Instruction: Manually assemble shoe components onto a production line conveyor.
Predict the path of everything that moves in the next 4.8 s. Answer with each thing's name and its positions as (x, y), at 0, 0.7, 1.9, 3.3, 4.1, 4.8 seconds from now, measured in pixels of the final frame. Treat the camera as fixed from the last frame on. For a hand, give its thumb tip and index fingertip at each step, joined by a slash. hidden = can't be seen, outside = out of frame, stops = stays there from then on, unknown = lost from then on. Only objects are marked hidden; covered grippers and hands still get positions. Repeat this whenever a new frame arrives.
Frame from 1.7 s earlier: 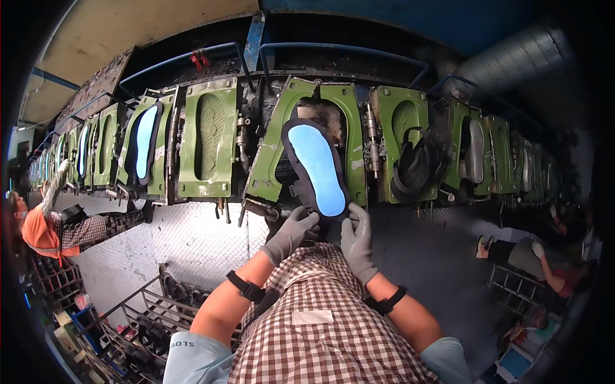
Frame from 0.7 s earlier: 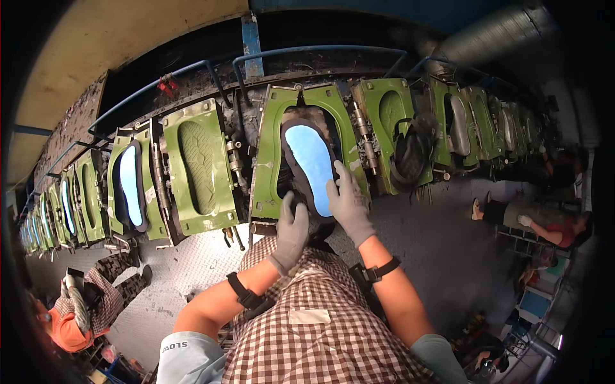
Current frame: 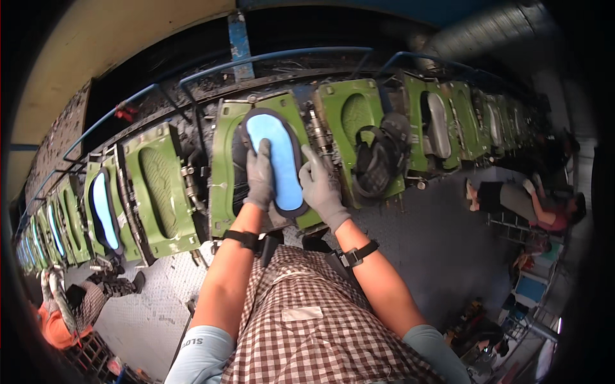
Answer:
black sandal with blue underside: (381, 156) (436, 125) (440, 135) (431, 138) (441, 118) (450, 165)
left hand: (264, 141)/(260, 142) (434, 155)/(431, 141) (435, 174)/(425, 167) (426, 147)/(405, 141) (435, 130)/(422, 115) (417, 317)/(410, 333)
right hand: (308, 169)/(313, 146) (441, 164)/(438, 166) (438, 168)/(432, 159) (431, 150)/(428, 132) (443, 123)/(442, 106) (414, 266)/(407, 278)

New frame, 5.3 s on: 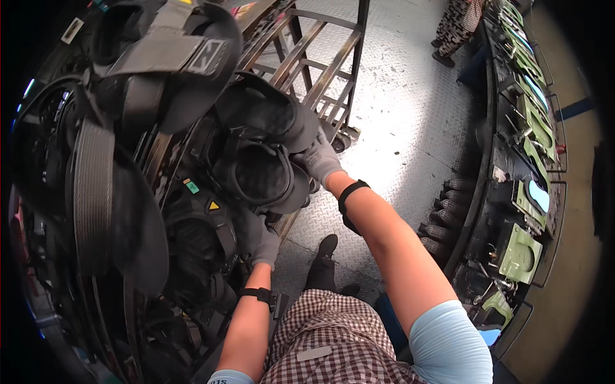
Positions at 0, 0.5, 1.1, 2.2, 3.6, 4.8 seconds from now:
black sandal with blue underside: (204, 230) (433, 268) outside outside outside outside
black sandal with blue underside: hidden (476, 331) outside outside stops
left hand: (271, 226)/(260, 208) (389, 298)/(394, 294) outside outside outside outside
right hand: (308, 161)/(295, 155) (422, 345)/(432, 344) outside outside outside outside

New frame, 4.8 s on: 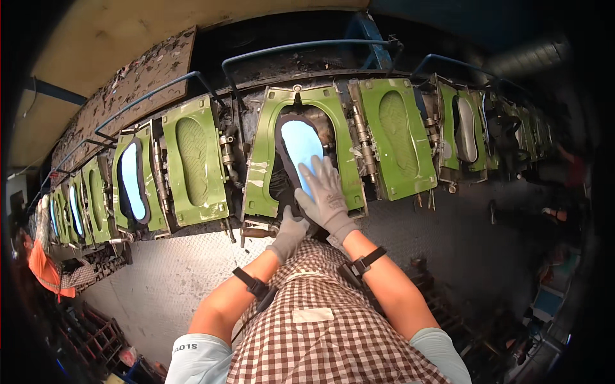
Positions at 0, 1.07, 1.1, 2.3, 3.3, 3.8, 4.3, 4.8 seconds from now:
black sandal with blue underside: (304, 163) (314, 139) (324, 137) (328, 144) stops
black sandal with blue underside: (502, 130) (502, 130) (502, 130) (472, 124) (459, 143) (468, 138) (465, 138) (462, 129)
left hand: (307, 219)/(291, 206) (353, 157)/(340, 129) (370, 158)/(359, 129) (455, 151)/(445, 144) (443, 180)/(437, 168) (465, 147)/(450, 143) (461, 131)/(449, 127) (457, 121)/(440, 116)
right hand: (302, 191)/(305, 164) (474, 153)/(469, 155) (494, 157)/(488, 162) (471, 158)/(469, 142) (471, 170)/(465, 153) (461, 152)/(459, 144) (462, 150)/(461, 139) (465, 139)/(465, 124)

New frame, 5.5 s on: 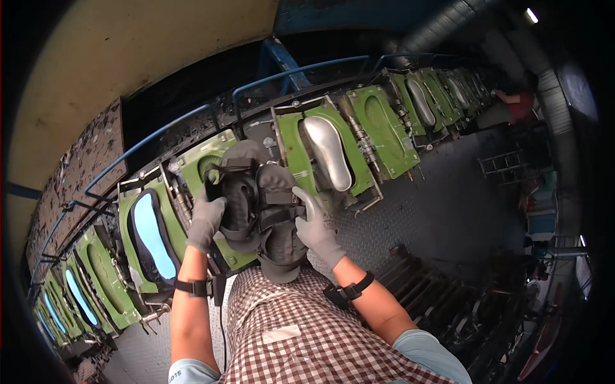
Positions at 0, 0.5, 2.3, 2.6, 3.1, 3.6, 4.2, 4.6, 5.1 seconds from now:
black sandal with blue underside: (238, 192) (346, 133) (337, 171) (328, 174) (335, 174) (334, 171) (331, 167) (330, 169) (333, 151)
black sandal with blue underside: (280, 223) (395, 136) stops
left hand: (223, 200)/(217, 181) (355, 168)/(327, 144) (338, 196)/(337, 197) (329, 208)/(315, 205) (328, 217)/(310, 204) (337, 208)/(317, 201) (328, 177)/(298, 170) (325, 148)/(307, 152) (377, 149)/(355, 132)
right hand: (303, 216)/(296, 190) (367, 173)/(369, 167) (350, 212)/(346, 207) (347, 205)/(345, 202) (360, 214)/(355, 198) (357, 189)/(352, 176) (340, 179)/(344, 166) (337, 183)/(340, 165) (407, 145)/(417, 127)

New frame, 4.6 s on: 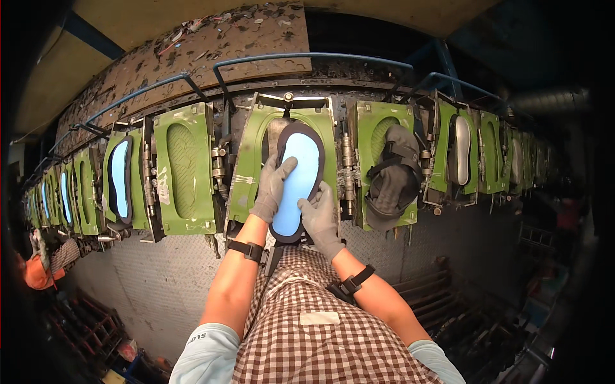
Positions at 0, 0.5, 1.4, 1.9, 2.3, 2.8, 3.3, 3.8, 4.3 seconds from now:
black sandal with blue underside: (295, 182) (302, 162) stops
black sandal with blue underside: (393, 178) (393, 178) (486, 156) (448, 145) (448, 165) (436, 167) (445, 158) (444, 165) (449, 149)
left hand: (294, 159)/(284, 151) (355, 186)/(336, 155) (452, 143)/(434, 133) (438, 179)/(431, 176) (452, 199)/(440, 196) (432, 196)/(423, 189) (437, 198)/(424, 187) (447, 157)/(429, 158) (453, 135)/(439, 130)
right hand: (300, 200)/(316, 181) (401, 198)/(426, 183) (486, 177)/(487, 171) (460, 177)/(456, 160) (452, 214)/(451, 200) (440, 195)/(436, 191) (449, 180)/(455, 160) (450, 181)/(450, 163) (454, 161)/(457, 140)

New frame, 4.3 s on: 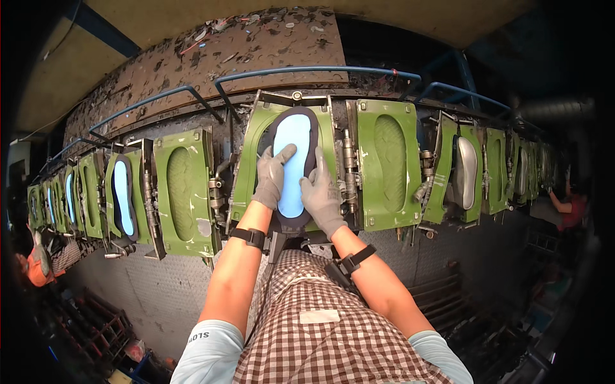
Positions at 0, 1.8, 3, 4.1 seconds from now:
black sandal with blue underside: (292, 168) (274, 140) stops
black sandal with blue underside: hidden hidden (495, 159) (452, 194)
left hand: (294, 148)/(286, 142) (498, 245)/(507, 230) (450, 163)/(430, 153) (435, 219)/(422, 209)
right hand: (305, 183)/(320, 152) (479, 311)/(479, 310) (492, 192)/(488, 183) (454, 234)/(453, 227)

